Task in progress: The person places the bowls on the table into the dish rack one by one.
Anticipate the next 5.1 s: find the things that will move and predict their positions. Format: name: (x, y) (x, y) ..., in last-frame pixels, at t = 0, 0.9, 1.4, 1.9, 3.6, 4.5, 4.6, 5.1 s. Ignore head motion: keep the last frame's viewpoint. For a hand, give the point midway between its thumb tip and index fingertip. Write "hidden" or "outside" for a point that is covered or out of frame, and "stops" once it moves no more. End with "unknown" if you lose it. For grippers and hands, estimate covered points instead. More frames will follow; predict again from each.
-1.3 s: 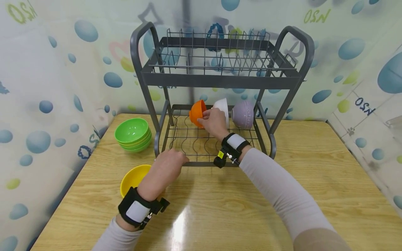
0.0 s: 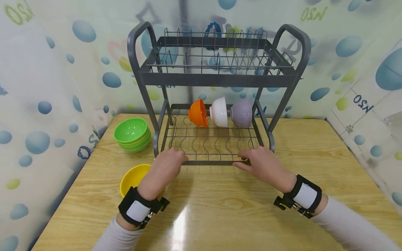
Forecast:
yellow bowl: (136, 181) (136, 181) (136, 181) (142, 184) (166, 190) (191, 191) (191, 190) (193, 181)
left hand: (180, 162) (171, 164) (131, 163) (131, 174) (156, 177) (183, 177) (184, 176) (183, 162)

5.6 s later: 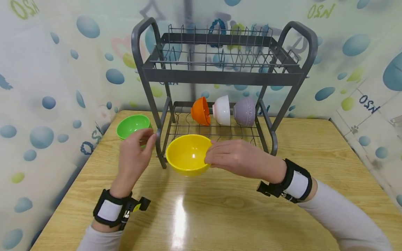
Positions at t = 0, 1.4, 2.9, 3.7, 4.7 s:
yellow bowl: (189, 155) (182, 97) (180, 111) stops
left hand: (152, 133) (159, 138) stops
right hand: (204, 166) (187, 97) (182, 110) (177, 110) (177, 112)

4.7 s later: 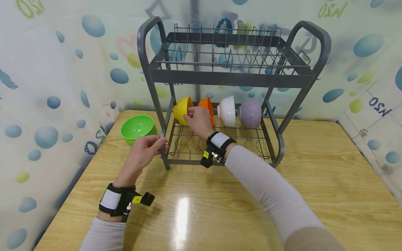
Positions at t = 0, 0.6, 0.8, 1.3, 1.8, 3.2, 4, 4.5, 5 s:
green bowl: (138, 128) (138, 128) (138, 128) (138, 128) (138, 128) (138, 127) (131, 126) (126, 132) (156, 144)
left hand: (163, 140) (163, 140) (162, 140) (164, 141) (163, 140) (136, 139) (129, 134) (123, 145) (150, 164)
right hand: (181, 112) (198, 130) (211, 140) (243, 160) (253, 167) stops

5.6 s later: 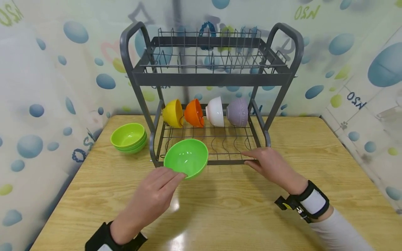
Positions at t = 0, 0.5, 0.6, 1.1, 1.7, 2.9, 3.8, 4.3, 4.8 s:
green bowl: (187, 158) (206, 165) (207, 165) (209, 168) (219, 159) (242, 126) (242, 136) stops
left hand: (178, 177) (197, 183) (198, 184) (199, 185) (169, 154) (150, 144) stops
right hand: (239, 159) (224, 175) (224, 177) (224, 178) (234, 170) (251, 129) (250, 135) (249, 135) (245, 135)

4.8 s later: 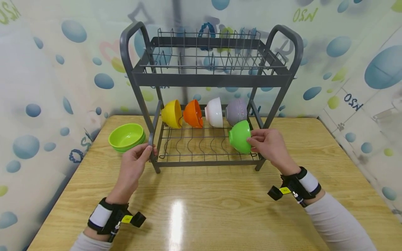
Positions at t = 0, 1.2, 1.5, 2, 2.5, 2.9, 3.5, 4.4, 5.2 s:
lime green bowl: (126, 136) (126, 136) (126, 136) (126, 136) (126, 136) (127, 134) (125, 135) (112, 131) (165, 159)
left hand: (150, 146) (150, 146) (150, 146) (149, 146) (133, 139) (129, 145) (126, 148) (106, 141) (156, 176)
right hand: (245, 136) (245, 139) (246, 139) (266, 137) (263, 141) stops

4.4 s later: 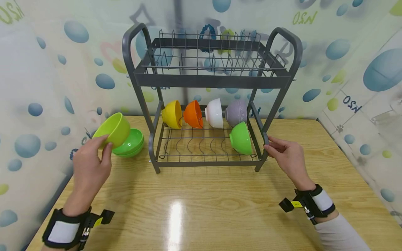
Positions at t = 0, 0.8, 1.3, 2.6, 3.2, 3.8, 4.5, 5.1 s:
lime green bowl: (113, 130) (166, 159) (200, 173) (209, 159) (213, 132) (215, 132) (216, 138) (216, 138)
left hand: (107, 140) (156, 176) (189, 188) (165, 155) (143, 140) (149, 141) stops
right hand: (263, 142) (263, 141) (242, 157) (223, 172) (225, 143) (222, 134) (221, 138) (221, 138)

